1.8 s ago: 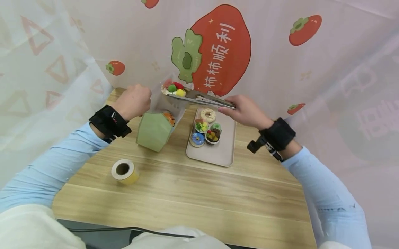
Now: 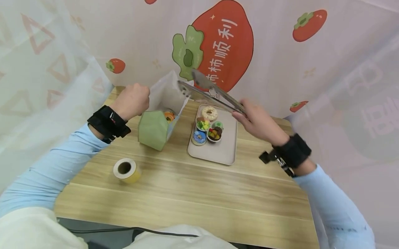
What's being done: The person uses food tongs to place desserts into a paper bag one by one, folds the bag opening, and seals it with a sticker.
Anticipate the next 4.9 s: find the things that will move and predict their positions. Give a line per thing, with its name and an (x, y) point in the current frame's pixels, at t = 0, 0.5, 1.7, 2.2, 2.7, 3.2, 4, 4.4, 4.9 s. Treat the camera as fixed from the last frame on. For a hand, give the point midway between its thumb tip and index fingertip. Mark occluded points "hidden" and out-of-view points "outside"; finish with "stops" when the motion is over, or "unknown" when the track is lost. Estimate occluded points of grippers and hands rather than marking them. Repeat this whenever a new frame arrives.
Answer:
metal food tongs: (214, 98) (242, 139) (230, 149) (241, 134) (212, 101) (187, 103) (171, 104) (172, 99) (220, 95)
chocolate cupcake with yellow and red fruit: (214, 134) (214, 134) (216, 135) (223, 114) (185, 84) (167, 102) (164, 103) (164, 102) (163, 105)
left hand: (138, 100) (137, 100) (138, 101) (139, 101) (142, 101) (142, 102) (147, 103) (140, 102) (137, 101)
right hand: (231, 111) (252, 152) (239, 159) (252, 151) (228, 116) (194, 107) (176, 98) (180, 98) (232, 106)

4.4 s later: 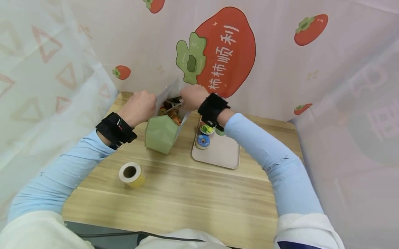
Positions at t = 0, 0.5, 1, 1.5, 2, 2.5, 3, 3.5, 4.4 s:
metal food tongs: (176, 104) (223, 100) (234, 146) (222, 148) (221, 149) (232, 148) (224, 113) (193, 102) (174, 112)
blue frosted donut: (203, 141) (203, 141) (203, 141) (203, 141) (204, 140) (208, 134) (194, 99) (168, 102) hidden
right hand: (184, 103) (235, 110) (243, 157) (231, 160) (228, 161) (241, 164) (238, 133) (203, 109) (176, 115)

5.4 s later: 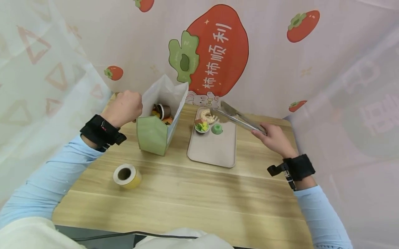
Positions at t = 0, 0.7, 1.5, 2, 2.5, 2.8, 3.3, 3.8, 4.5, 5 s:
metal food tongs: (240, 120) (233, 135) (244, 122) (217, 99) (180, 108) (171, 113) (171, 108) (206, 98) (223, 136) (216, 136)
small round green dessert: (217, 129) (217, 129) (227, 110) (185, 87) (162, 114) (163, 116) (166, 120) (168, 123) stops
right hand: (251, 133) (240, 144) (253, 136) (232, 115) (191, 111) (177, 110) (178, 105) (220, 107) (233, 145) (221, 145)

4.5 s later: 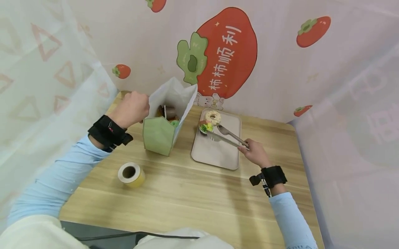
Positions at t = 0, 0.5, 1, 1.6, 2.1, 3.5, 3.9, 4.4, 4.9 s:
metal food tongs: (228, 138) (221, 137) (226, 138) (228, 102) (196, 100) (205, 94) (241, 108) (232, 121) (229, 123)
cupcake with green, yellow and pink topping: (206, 127) (207, 127) (211, 125) (205, 83) (171, 99) (179, 115) stops
right hand: (238, 147) (226, 146) (231, 148) (240, 119) (207, 105) (215, 100) (251, 121) (239, 132) (234, 135)

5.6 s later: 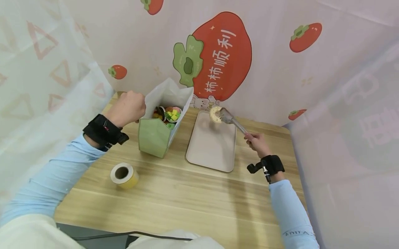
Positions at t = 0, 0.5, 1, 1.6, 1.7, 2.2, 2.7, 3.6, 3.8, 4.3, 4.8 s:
metal food tongs: (237, 124) (239, 107) (200, 101) (172, 107) (173, 111) (174, 114) (197, 100) (229, 138) (226, 138) (225, 142) (222, 148)
green and blue paper bag: (161, 123) (161, 123) (161, 124) (159, 122) (160, 123) (162, 123) (161, 122) (157, 119) (156, 118) (155, 118) (152, 118)
white sprinkled donut: (217, 114) (213, 92) (167, 99) (150, 112) hidden hidden hidden (156, 120) stops
right hand: (242, 137) (248, 123) (215, 115) (185, 113) (183, 115) (180, 115) (206, 107) (226, 150) (224, 151) (222, 154) (221, 130)

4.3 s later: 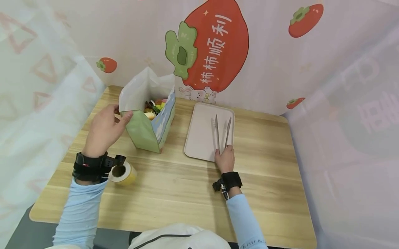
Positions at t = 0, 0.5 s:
right hand: (219, 148) (218, 123)

